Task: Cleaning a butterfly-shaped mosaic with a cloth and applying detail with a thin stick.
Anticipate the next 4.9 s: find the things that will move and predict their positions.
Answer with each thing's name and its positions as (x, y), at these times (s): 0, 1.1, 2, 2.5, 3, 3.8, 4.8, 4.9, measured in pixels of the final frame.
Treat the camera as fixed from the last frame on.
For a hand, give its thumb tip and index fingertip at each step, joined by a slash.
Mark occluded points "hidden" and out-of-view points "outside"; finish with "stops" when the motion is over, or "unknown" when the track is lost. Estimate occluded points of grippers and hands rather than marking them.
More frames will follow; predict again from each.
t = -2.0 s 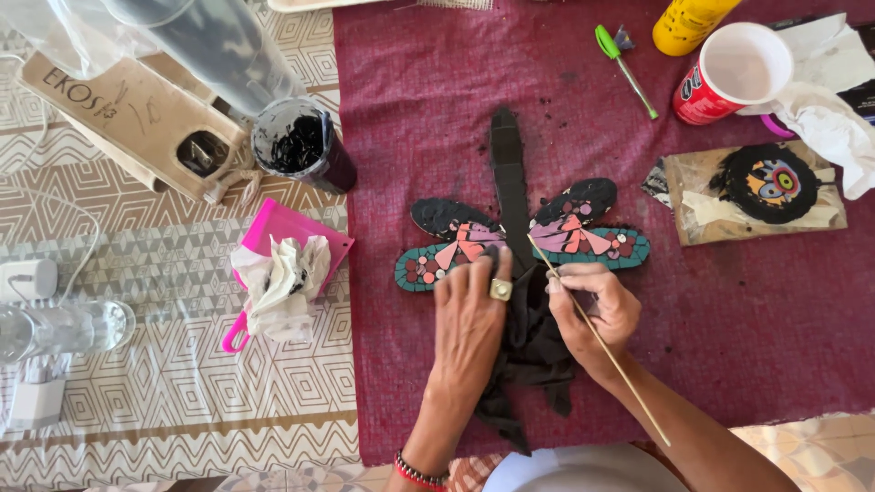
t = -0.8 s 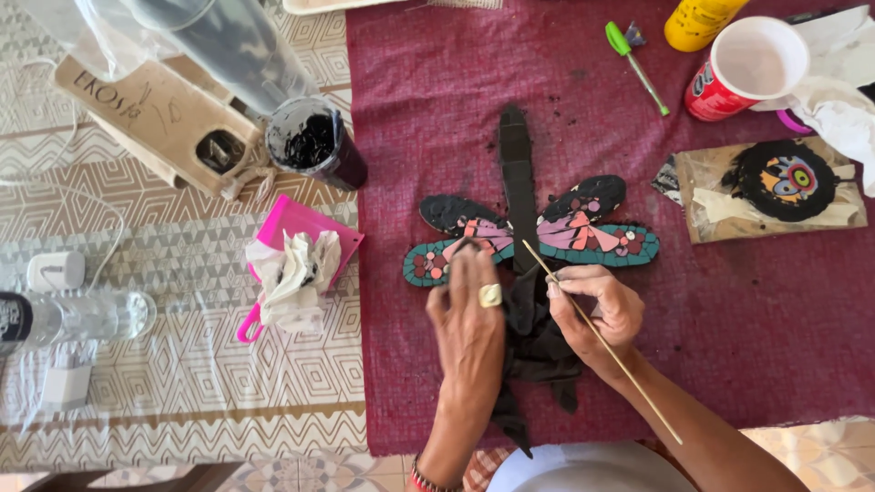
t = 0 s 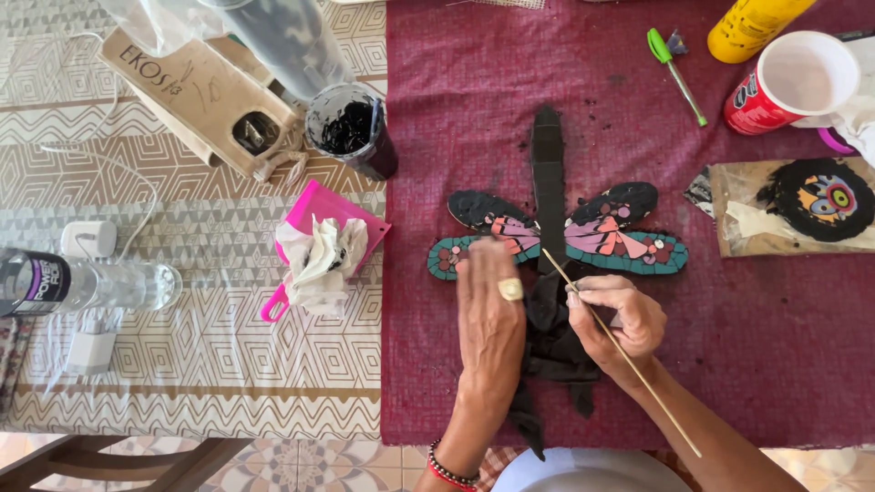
thin wooden stick: (622, 353) (618, 355) (614, 361) (689, 345) (727, 352) (671, 357) stops
black cloth: (554, 348) (527, 342) (534, 353) (576, 352) (537, 342) (585, 356) stops
left hand: (495, 286)/(499, 245) (437, 290)/(438, 246) (470, 317)/(454, 273) (558, 356)/(588, 317) (504, 324)/(533, 330) (611, 356)/(578, 355) stops
right hand: (566, 293)/(579, 298) (560, 296)/(574, 301) (563, 300)/(575, 306) (646, 283)/(659, 287) (681, 295)/(688, 279) (619, 298)/(634, 305) stops

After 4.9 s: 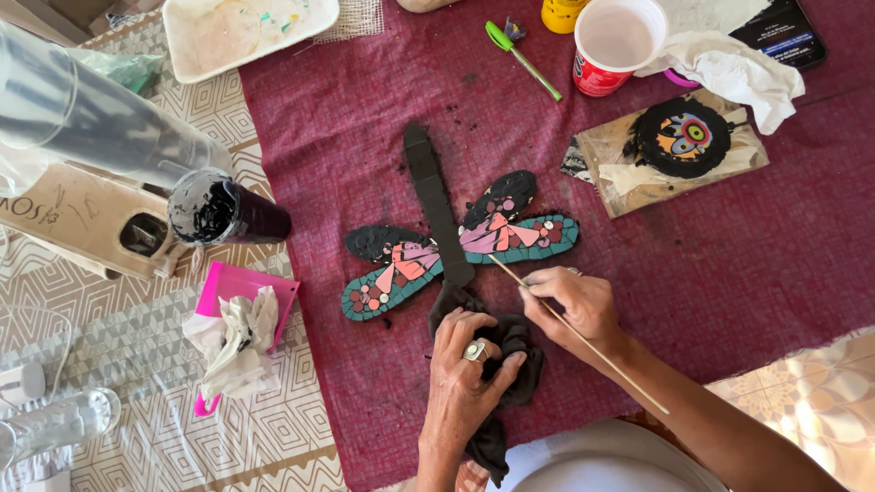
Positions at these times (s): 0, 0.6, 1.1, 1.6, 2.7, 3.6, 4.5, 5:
thin wooden stick: (578, 335) (620, 338) (640, 318) (637, 347) (661, 342) (619, 283) (671, 286) (671, 286)
black cloth: (500, 358) (496, 357) (541, 331) (533, 329) (486, 345) (520, 353) (555, 308) (533, 305)
left hand: (522, 351)/(496, 357) (514, 346)/(491, 357) (541, 329)/(529, 310) (502, 308)/(499, 303) (393, 327)/(374, 309) (479, 412)/(497, 399) (543, 347)/(553, 313) (523, 324)/(534, 290)
right hand: (521, 292)/(528, 294) (572, 280)/(584, 285) (606, 261)/(616, 260) (601, 276)/(618, 285) (640, 270)/(657, 282) (646, 345)/(665, 290) (611, 273)/(606, 265) (557, 271)/(551, 269)

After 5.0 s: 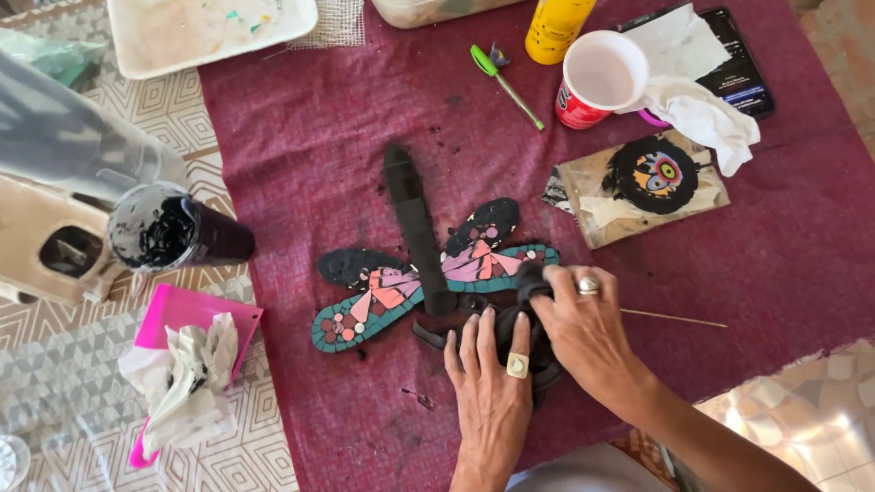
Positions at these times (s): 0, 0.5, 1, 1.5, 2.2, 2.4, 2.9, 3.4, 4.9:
black cloth: (520, 332) (512, 330) (498, 331) (490, 339) (487, 343) (486, 341) (486, 349) (477, 356) (480, 363)
left hand: (510, 352)/(524, 318) (518, 367)/(509, 334) (512, 370)/(504, 347) (504, 369)/(495, 344) (497, 372)/(489, 351) (495, 372)/(489, 349) (495, 375)/(486, 353) (486, 380)/(474, 366) (487, 396)/(480, 385)
right hand: (543, 297)/(536, 294) (518, 293)/(516, 289) (494, 293)/(495, 296) (485, 298)/(489, 304) (489, 294)/(492, 302) (472, 294)/(473, 295) (465, 305)/(467, 308) (467, 319)/(476, 327) (460, 311)/(468, 320)

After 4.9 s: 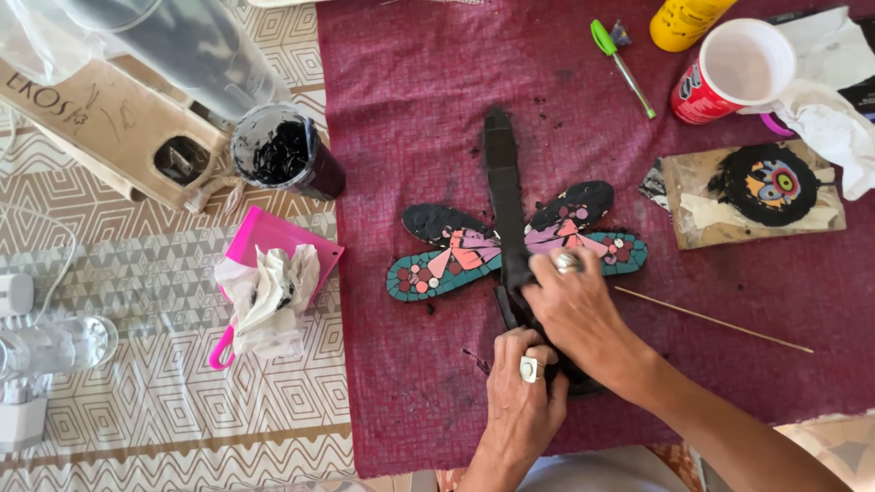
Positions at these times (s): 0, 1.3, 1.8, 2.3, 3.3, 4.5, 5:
black cloth: (547, 339) (560, 330) (555, 331) (550, 341) (546, 346) (610, 343) (605, 334)
left hand: (551, 371)/(549, 359) (548, 372)/(551, 359) (547, 371)/(551, 359) (545, 373)/(549, 361) (535, 373)/(539, 365) (590, 354)/(613, 327) (573, 356)/(606, 324)
right hand: (532, 285)/(538, 296) (566, 283)/(562, 294) (549, 277)/(547, 284) (533, 272)/(535, 289) (515, 266)/(525, 275) (614, 297)/(615, 301) (612, 280)/(612, 284)

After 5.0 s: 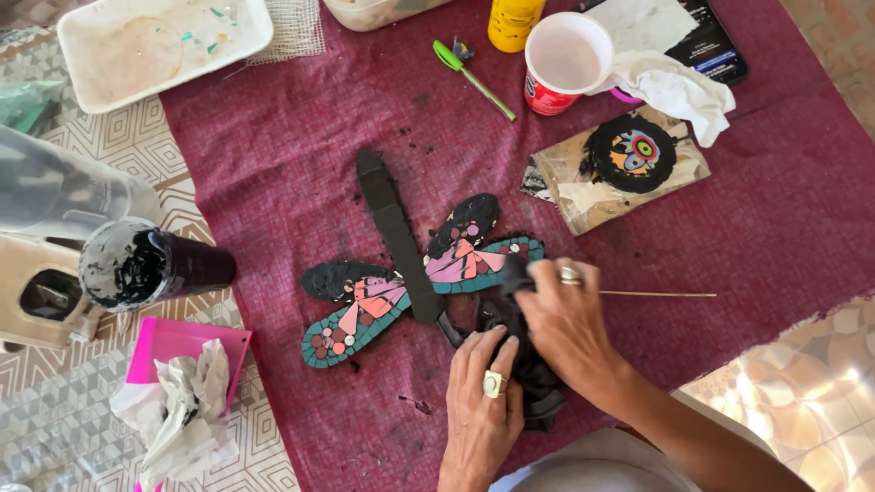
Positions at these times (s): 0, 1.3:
right hand: (520, 288)/(523, 290) (499, 301)/(504, 301)

